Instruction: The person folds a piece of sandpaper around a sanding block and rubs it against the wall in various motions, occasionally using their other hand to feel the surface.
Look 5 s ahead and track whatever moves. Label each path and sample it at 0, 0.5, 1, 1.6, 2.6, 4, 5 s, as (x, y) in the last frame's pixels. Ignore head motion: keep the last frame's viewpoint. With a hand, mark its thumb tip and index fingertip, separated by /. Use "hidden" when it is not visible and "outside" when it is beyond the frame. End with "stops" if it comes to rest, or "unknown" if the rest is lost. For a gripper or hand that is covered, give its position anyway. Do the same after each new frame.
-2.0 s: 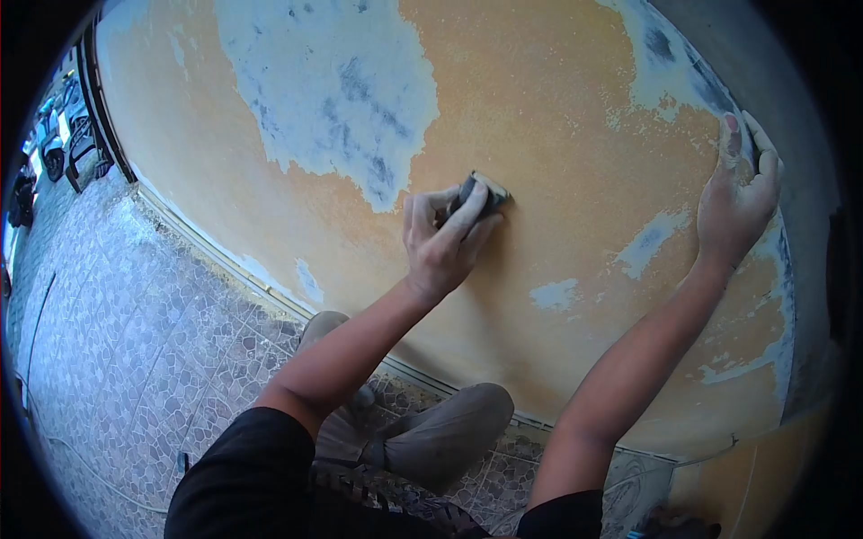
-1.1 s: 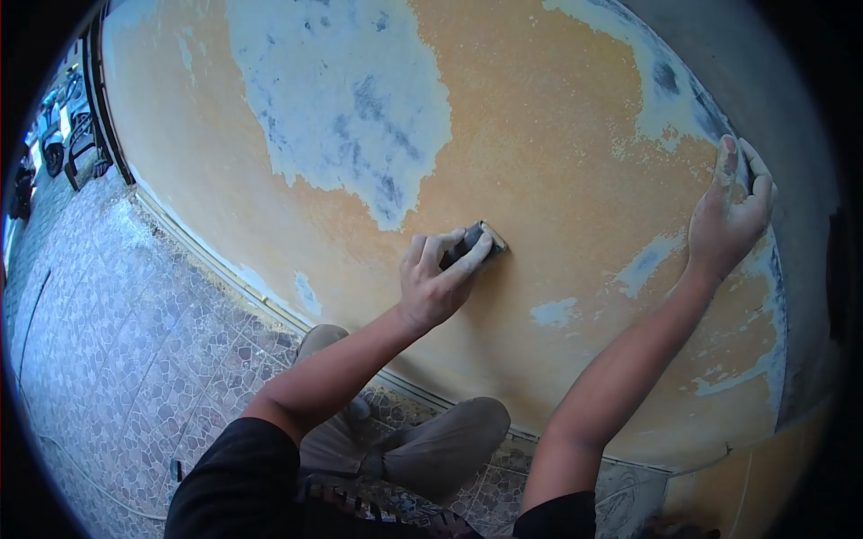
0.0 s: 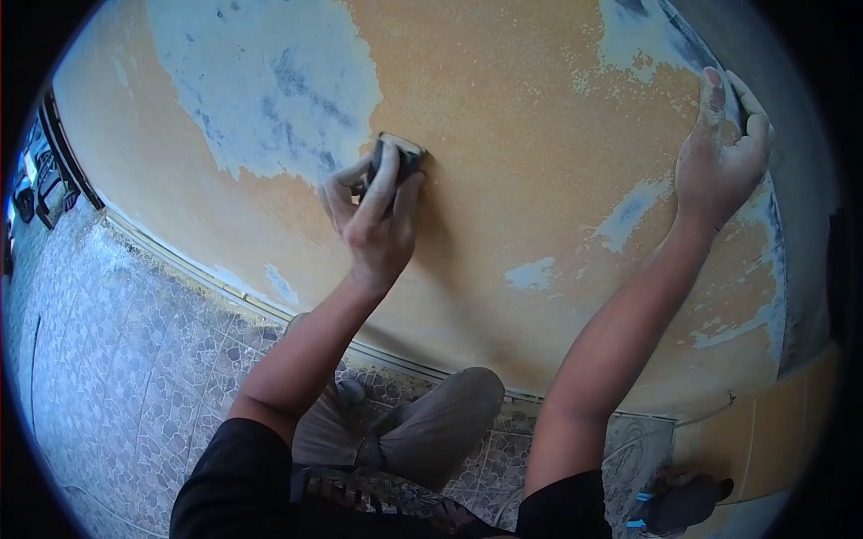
sanding block wrapped in dark sandpaper: (394, 168) (455, 244) (454, 259) (390, 306) (450, 372) (646, 240) (641, 220)
left hand: (412, 181)/(397, 147) (444, 260)/(469, 248) (444, 268)/(475, 260) (394, 313)/(389, 283) (431, 337)/(429, 337) outside outside
right hand: (699, 76)/(722, 81) (706, 75)/(726, 79) (703, 73)/(729, 79) (703, 96)/(735, 91) (490, 359)/(489, 310) (634, 211)/(657, 220) (613, 201)/(656, 193)

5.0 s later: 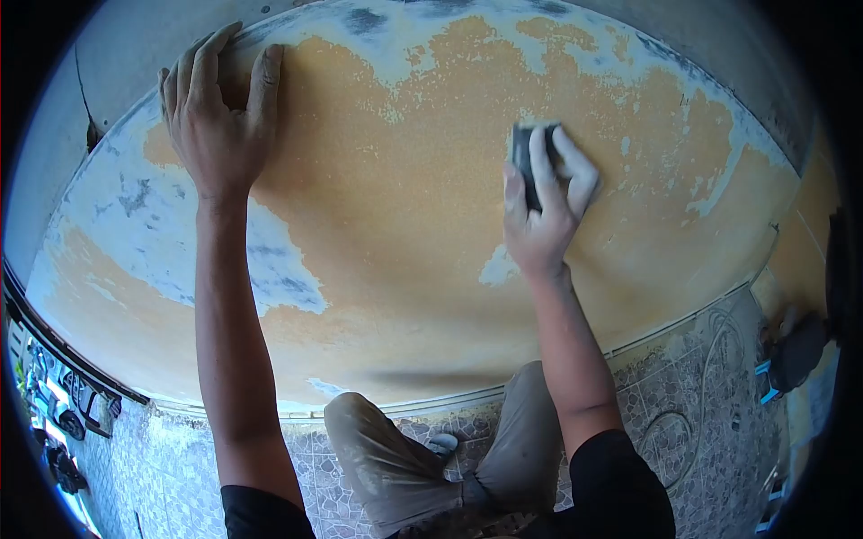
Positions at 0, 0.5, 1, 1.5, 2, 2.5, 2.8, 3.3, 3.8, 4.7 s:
sanding block wrapped in dark sandpaper: (535, 164) (463, 285) (445, 298) (436, 299) (426, 283) (452, 274) (525, 239) (491, 252) (513, 259) (518, 263)
left hand: (273, 55)/(241, 22) (274, 49)/(233, 30) (269, 59)/(229, 39) (279, 57)/(236, 27) (273, 52)/(239, 25) (316, 171)/(264, 120) (362, 331)/(326, 313) unknown
right hand: (503, 168)/(528, 133) (447, 295)/(448, 282) (440, 308)/(431, 296) (434, 313)/(425, 302) (423, 298)/(417, 290) (440, 291)/(441, 277) (496, 246)/(530, 227) (472, 265)/(485, 248) (492, 267)/(523, 246) (498, 271)/(532, 253)

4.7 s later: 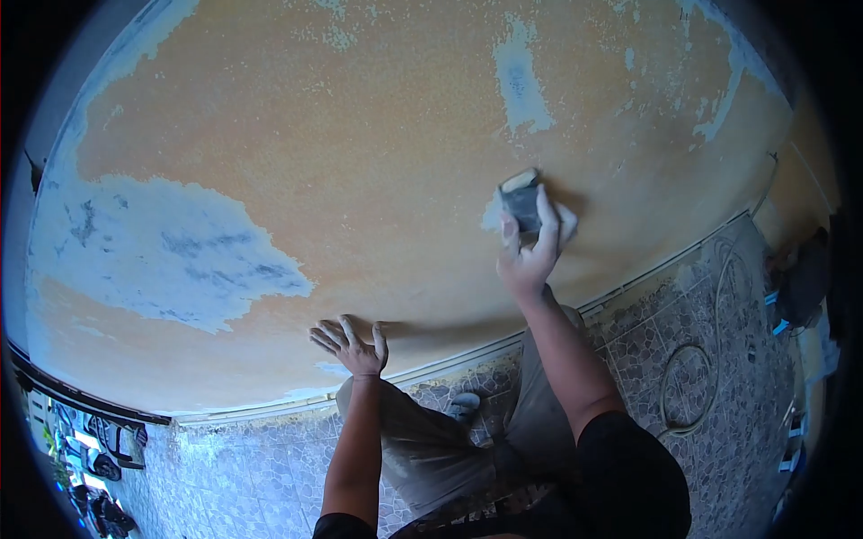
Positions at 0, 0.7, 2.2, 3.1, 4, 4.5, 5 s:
sanding block wrapped in dark sandpaper: (522, 202) (479, 233) (526, 114) (534, 95) (503, 195) (508, 193) (529, 166)
left hand: (376, 325)/(338, 315) (420, 299)/(364, 283) (415, 315)/(390, 292) (414, 313)/(388, 291) stops
right hand: (501, 214)/(537, 189) (462, 247)/(491, 221) (498, 127)/(552, 95) (503, 111)/(552, 78) (483, 207)/(523, 179) (490, 208)/(528, 180) (508, 179)/(549, 153)

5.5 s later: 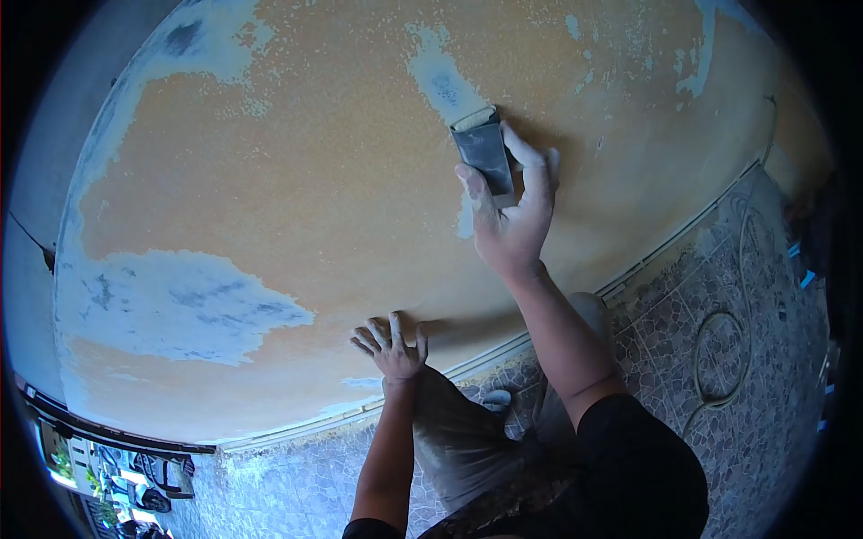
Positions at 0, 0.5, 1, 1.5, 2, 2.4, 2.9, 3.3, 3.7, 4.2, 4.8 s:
sanding block wrapped in dark sandpaper: (483, 152) (485, 188) (485, 188) (485, 209) (476, 221) (490, 266) (482, 270) (481, 265) (484, 258) (486, 253) (478, 231)
right hand: (463, 170)/(500, 128) (463, 209)/(502, 174) (466, 206)/(502, 169) (469, 222)/(503, 193) (458, 235)/(489, 204) (474, 270)/(501, 247) (469, 278)/(491, 254) (467, 276)/(491, 253) (468, 269)/(493, 244) (473, 266)/(498, 243) (467, 252)/(494, 220)

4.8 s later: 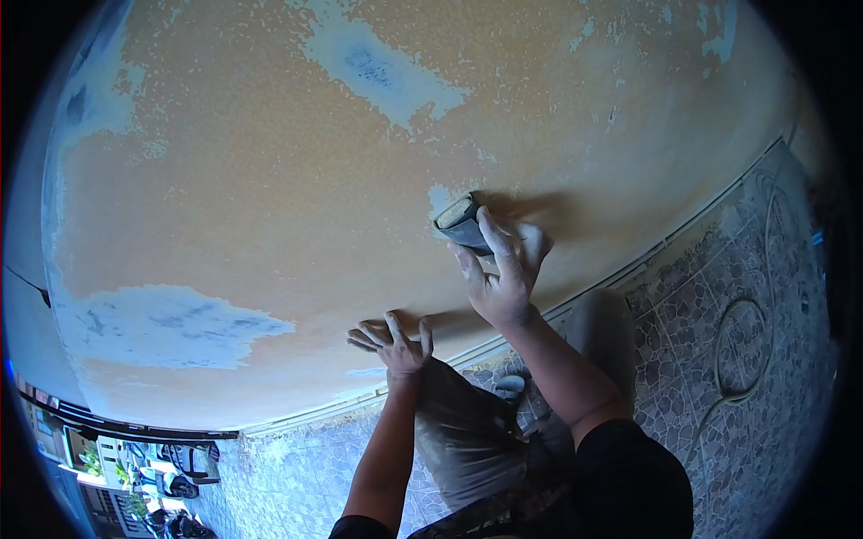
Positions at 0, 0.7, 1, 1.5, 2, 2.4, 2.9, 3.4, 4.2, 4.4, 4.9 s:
sanding block wrapped in dark sandpaper: (464, 226) (455, 242) (469, 254) (476, 242) (489, 239) (479, 235) (477, 242) (467, 237) (451, 207) (470, 258) (469, 234)
right hand: (454, 250)/(482, 214) (445, 265)/(467, 227) (454, 266)/(479, 239) (454, 269)/(477, 221) (500, 246)/(496, 209) (468, 238)/(497, 218) (475, 241)/(484, 234) (463, 244)/(473, 231) (445, 214)/(457, 192) (465, 261)/(472, 248) (461, 240)/(474, 221)

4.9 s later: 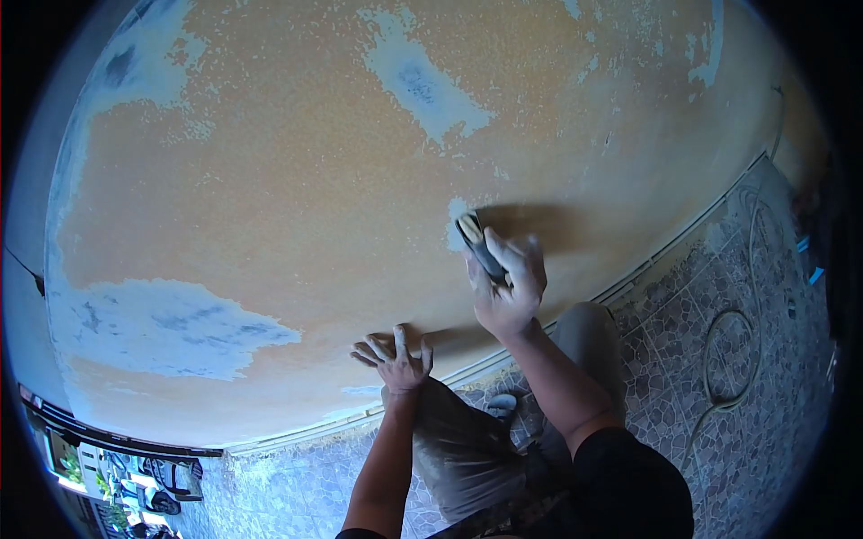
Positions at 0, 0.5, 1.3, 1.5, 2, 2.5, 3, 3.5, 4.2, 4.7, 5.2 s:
sanding block wrapped in dark sandpaper: (480, 247) (474, 234) (476, 259) (491, 235) (548, 236) (500, 237) (476, 234) (475, 213) (495, 250) (487, 233) (492, 217)
left hand: (424, 342)/(398, 326) (424, 342)/(399, 323) (433, 311)/(377, 307) (438, 317)/(380, 315) (433, 326)/(362, 323) (419, 277)/(357, 264) (442, 291)/(400, 274) (451, 307)/(429, 292) (453, 310)/(436, 294) (437, 314)/(411, 299) (446, 317)/(422, 303)
right hand: (471, 252)/(487, 233) (464, 244)/(476, 223) (468, 264)/(474, 234) (487, 248)/(489, 209) (535, 241)/(561, 201) (488, 246)/(512, 214) (469, 243)/(483, 232) (465, 221)/(485, 205) (487, 253)/(499, 240) (475, 241)/(490, 219) (477, 229)/(495, 203)

